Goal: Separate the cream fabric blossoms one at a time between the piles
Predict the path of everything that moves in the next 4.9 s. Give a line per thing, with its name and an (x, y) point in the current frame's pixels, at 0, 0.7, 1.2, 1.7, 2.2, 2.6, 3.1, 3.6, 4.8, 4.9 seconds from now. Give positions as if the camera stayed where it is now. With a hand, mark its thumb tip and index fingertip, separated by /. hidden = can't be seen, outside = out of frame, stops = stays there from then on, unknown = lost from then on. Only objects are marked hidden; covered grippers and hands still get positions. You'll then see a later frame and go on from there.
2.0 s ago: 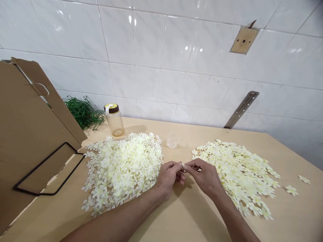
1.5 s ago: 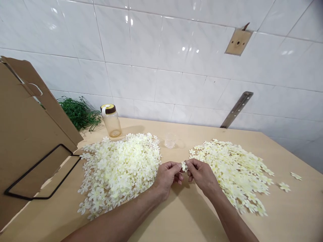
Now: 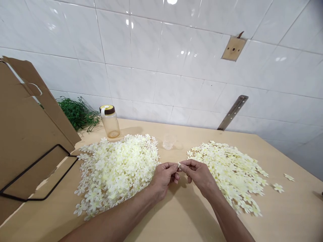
small stack of cream fabric blossoms: (179, 165) (182, 166) (182, 167) (186, 176) (180, 165) stops
left hand: (181, 165)/(180, 169) (181, 164)/(180, 169) (182, 166)/(181, 169) (187, 171)/(184, 179) (179, 164)/(179, 169) (180, 165)/(180, 170) stops
right hand: (181, 165)/(180, 167) (185, 161)/(184, 171) (188, 159)/(187, 168) (186, 160)/(182, 157) (181, 167)/(182, 163) (182, 166)/(181, 165) (182, 164)/(182, 169) stops

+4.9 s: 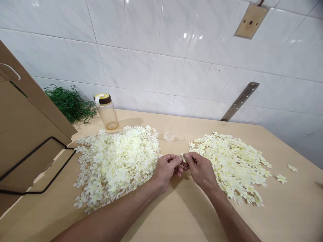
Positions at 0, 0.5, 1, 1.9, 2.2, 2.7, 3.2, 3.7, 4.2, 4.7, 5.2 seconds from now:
cream fabric blossom: hidden hidden hidden hidden hidden (187, 156) (194, 151) (181, 152) hidden hidden hidden
right hand: (185, 155)/(183, 161) (185, 155)/(182, 162) (186, 159)/(184, 167) (188, 160)/(183, 162) (190, 159)/(185, 162) (190, 155)/(190, 161) (196, 151)/(196, 155) (182, 151)/(178, 151) (183, 159)/(184, 157) (185, 159)/(183, 160) (188, 158)/(186, 164)

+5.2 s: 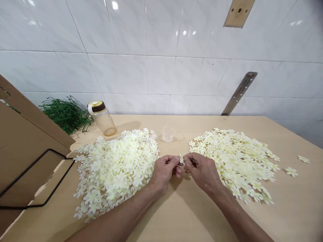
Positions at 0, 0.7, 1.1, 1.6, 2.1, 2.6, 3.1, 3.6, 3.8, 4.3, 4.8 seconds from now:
right hand: (187, 159)/(185, 165) (192, 153)/(193, 161) (179, 158)/(175, 150) (183, 160)/(182, 162) (186, 160)/(184, 165) (187, 158)/(183, 162) (186, 159)/(183, 163) (185, 159)/(183, 163) (185, 158)/(183, 163) (185, 159)/(184, 164) (189, 154)/(189, 161)

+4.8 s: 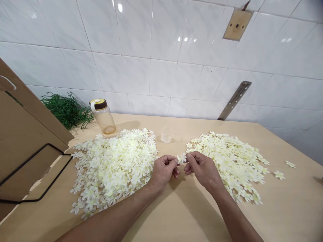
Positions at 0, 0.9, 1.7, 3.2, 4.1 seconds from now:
right hand: (187, 154)/(186, 161) (188, 162)/(185, 162) (184, 159)/(184, 159) (188, 156)/(190, 164) (186, 158)/(185, 160)

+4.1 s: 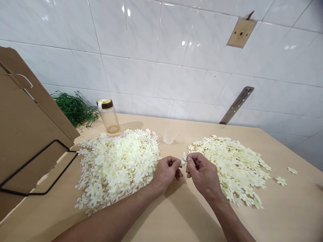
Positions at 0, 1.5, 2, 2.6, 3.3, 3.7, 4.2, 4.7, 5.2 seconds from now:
right hand: (189, 159)/(187, 161) (190, 162)/(188, 164) (189, 163)/(187, 165) (190, 163)/(187, 165) (188, 162)/(186, 163) (190, 160)/(189, 163) (194, 157)/(193, 158) (183, 165)/(184, 165) (189, 160)/(189, 160)

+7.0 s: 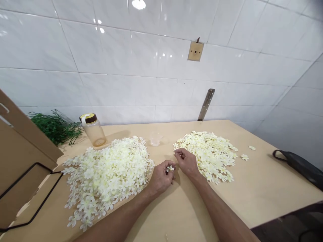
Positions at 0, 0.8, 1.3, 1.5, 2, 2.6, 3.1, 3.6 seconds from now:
small stack of cream fabric blossoms: (171, 168) (170, 167) (169, 164) (167, 162) (167, 164) (166, 162) (169, 161) (168, 158)
left hand: (173, 173)/(176, 166) (175, 169)/(174, 165) (173, 167)/(172, 160) (170, 166)/(169, 158) (169, 165)/(168, 156) (168, 162)/(168, 159) stops
right hand: (177, 153)/(176, 152) (180, 153)/(178, 151) (177, 155)/(175, 154) (172, 161)/(171, 162) (170, 162)/(169, 163) (170, 161)/(168, 163) (173, 157)/(170, 158) (171, 159)/(169, 160)

